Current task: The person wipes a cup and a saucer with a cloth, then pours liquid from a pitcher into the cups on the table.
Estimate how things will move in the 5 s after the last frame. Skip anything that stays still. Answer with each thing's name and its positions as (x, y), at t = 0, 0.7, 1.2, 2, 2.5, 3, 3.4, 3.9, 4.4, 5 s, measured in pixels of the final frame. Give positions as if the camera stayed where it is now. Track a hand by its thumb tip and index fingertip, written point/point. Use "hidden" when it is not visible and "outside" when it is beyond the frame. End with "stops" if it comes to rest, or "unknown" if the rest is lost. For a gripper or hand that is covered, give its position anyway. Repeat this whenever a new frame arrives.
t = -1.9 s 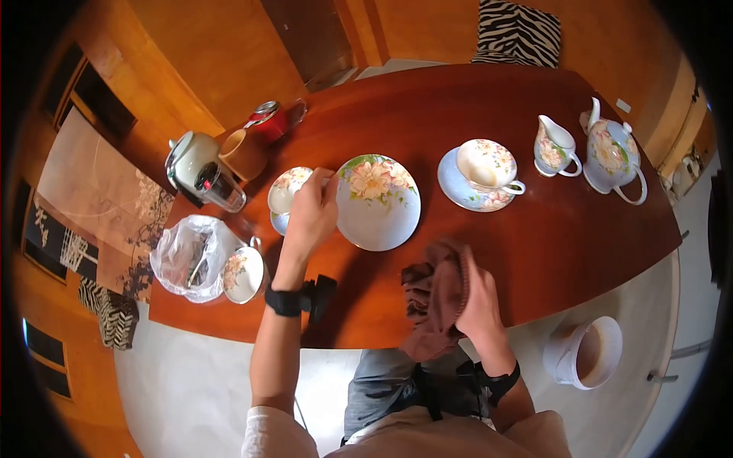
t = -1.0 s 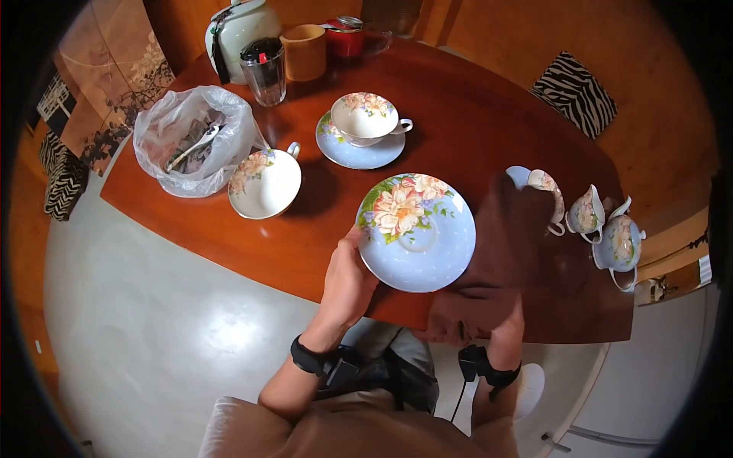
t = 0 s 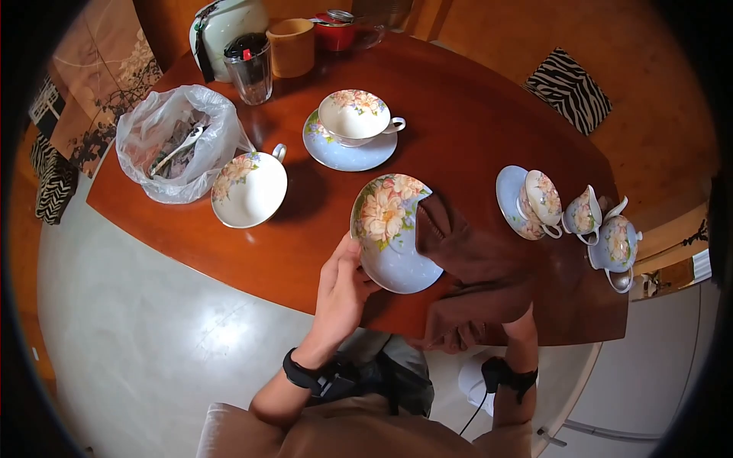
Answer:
brown cloth: (475, 273) (423, 257) (452, 275) (423, 257) (439, 272) (426, 261) (441, 281) (420, 275) (442, 277) (502, 264)
left hand: (350, 239)/(373, 224) (356, 242)/(386, 242) (354, 234)/(381, 222) (352, 242)/(378, 229) (354, 241)/(375, 228) (351, 244)/(371, 234) (346, 236)/(370, 222) (342, 236)/(367, 221) (354, 242)/(375, 224) (356, 237)/(380, 222)
right hand: (484, 315)/(484, 267) (400, 298)/(397, 276) (459, 287)/(458, 267) (421, 305)/(413, 282) (427, 292)/(444, 253) (413, 266)/(428, 221) (448, 280)/(455, 249) (414, 324)/(418, 281) (437, 302)/(450, 258) (495, 276)/(500, 246)

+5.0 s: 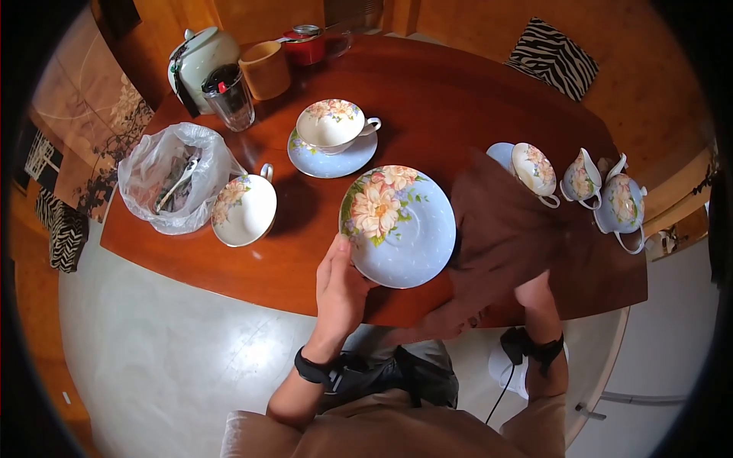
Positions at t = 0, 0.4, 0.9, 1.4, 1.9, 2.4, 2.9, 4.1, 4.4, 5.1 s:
blue floral saucer with white underside: (397, 227) (396, 234) (393, 219) (393, 225) (389, 215) (390, 217) (390, 231) (382, 243) (378, 240) (384, 248)
brown cloth: (499, 243) (438, 256) (449, 294) (423, 247) (493, 249) (602, 211) (544, 250) (456, 273) (455, 276) (482, 277)
left hand: (342, 238)/(366, 220) (344, 243)/(369, 225) (337, 238)/(358, 215) (345, 242)/(365, 216) (333, 237)/(353, 211) (336, 237)/(353, 210) (327, 240)/(356, 216) (316, 239)/(360, 219) (309, 243)/(352, 219) (306, 237)/(353, 219)
right hand: (493, 256)/(496, 226) (426, 282)/(434, 228) (429, 331)/(416, 315) (401, 294)/(404, 228) (480, 313)/(462, 270) (597, 258)/(615, 241) (540, 267)/(543, 238) (443, 284)/(429, 255) (426, 306)/(402, 285) (495, 267)/(491, 255)

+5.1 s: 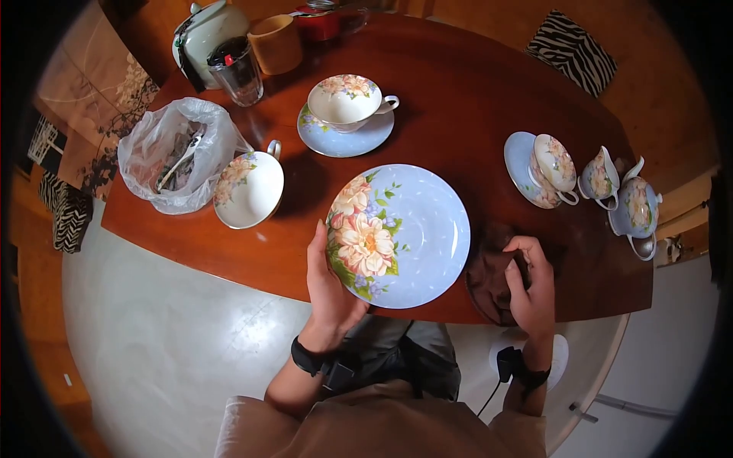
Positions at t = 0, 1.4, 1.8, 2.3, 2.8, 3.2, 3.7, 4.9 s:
blue floral saucer with white underside: (399, 236) (413, 284) (410, 284) (412, 282) stops
brown cloth: (498, 273) (493, 270) (479, 275) (491, 268) (502, 262) (494, 268) (490, 259) (498, 254)
left hand: (315, 221)/(366, 203) (411, 308)/(411, 261) (403, 299)/(405, 257) (407, 310)/(419, 283) stops
right hand: (513, 263)/(510, 250) (448, 307)/(452, 275) (423, 337)/(423, 305) (453, 317)/(455, 298) (501, 278)/(507, 264) (447, 302)/(445, 284) (478, 257)/(473, 231) (464, 279)/(454, 267)

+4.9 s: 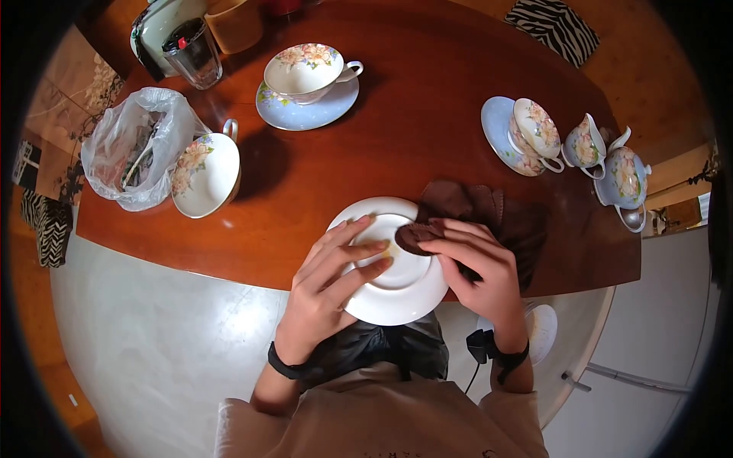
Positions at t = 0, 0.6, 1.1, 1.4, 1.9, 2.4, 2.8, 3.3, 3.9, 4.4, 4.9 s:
blue floral saucer with white underside: (389, 260) (396, 259) (404, 257) (406, 257) (400, 255) (402, 259) (397, 261) (395, 262) (380, 271) (377, 267) (376, 276)
brown cloth: (479, 227) (492, 228) (492, 244) (495, 243) (504, 238) (494, 234) (494, 223) (495, 222) (483, 227) (488, 229) (489, 222)
left hand: (383, 290)/(390, 261) (394, 289)/(396, 257) (392, 281)/(399, 254) (397, 284)/(403, 254) (376, 268)/(386, 249) (386, 278)/(392, 258) (382, 283)/(388, 262) (379, 283)/(384, 264) (366, 286)/(357, 263) (356, 275)/(359, 260) (355, 290)/(355, 271)
right hand: (442, 255)/(430, 242) (477, 262)/(464, 241) (538, 239)/(527, 225) (527, 241)/(519, 218) (493, 254)/(477, 231) (459, 266)/(438, 247) (475, 231)/(456, 193) (469, 237)/(440, 212) (502, 221)/(495, 197) (446, 276)/(439, 252) (466, 245)/(460, 220)

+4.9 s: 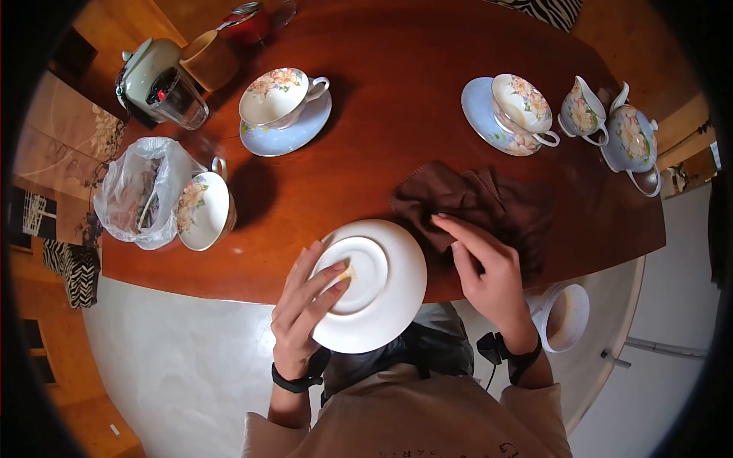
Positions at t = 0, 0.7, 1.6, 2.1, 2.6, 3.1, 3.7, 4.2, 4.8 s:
blue floral saucer with white underside: (365, 285) (360, 287) (344, 266) (377, 285) (396, 305) (385, 306) (396, 316) (398, 313) (391, 313)
brown cloth: (475, 215) (460, 216) (463, 219) (466, 219) (441, 231) (453, 222) (441, 236) (444, 237) (448, 234)
left hand: (347, 300)/(344, 282) (358, 297)/(295, 248) (353, 312)/(328, 272) (366, 318)/(371, 299) (391, 336)/(388, 290) (381, 348)/(379, 304) (388, 348)/(387, 306) (392, 348)/(395, 307) (386, 350)/(388, 313)
right hand: (455, 243)/(442, 219) (421, 279)/(414, 256) (418, 273)/(412, 245) (416, 281)/(413, 224) (384, 336)/(360, 275) (440, 253)/(433, 232) (384, 315)/(359, 278) (461, 222)/(444, 216) (476, 208)/(475, 219)

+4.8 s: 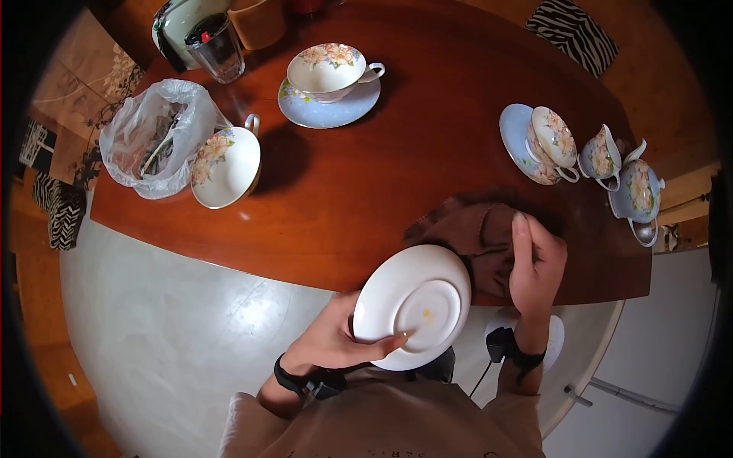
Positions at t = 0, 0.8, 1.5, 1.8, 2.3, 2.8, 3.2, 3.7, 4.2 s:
blue floral saucer with white underside: (412, 307) (413, 313) (401, 277) (401, 277) (382, 266) (384, 233) (389, 229) (409, 233) (417, 251)
brown cloth: (479, 240) (500, 239) (553, 238) (546, 240) (531, 232) (531, 232) (531, 232) (532, 230) (515, 229)
left hand: (400, 343)/(409, 306) (392, 348)/(406, 304) (364, 337)/(367, 263) (379, 324)/(372, 255) (337, 295)/(342, 255) (342, 263)/(343, 217) (348, 253)/(347, 210) (375, 264)/(375, 213) (388, 237)/(404, 228)
right hand: (510, 222)/(504, 231) (553, 214)/(544, 214) (593, 245)/(615, 205) (585, 267)/(606, 234) (590, 251)/(593, 244) (560, 277)/(535, 268) (541, 312)/(546, 298) (545, 287)/(554, 285) (470, 280)/(482, 245)

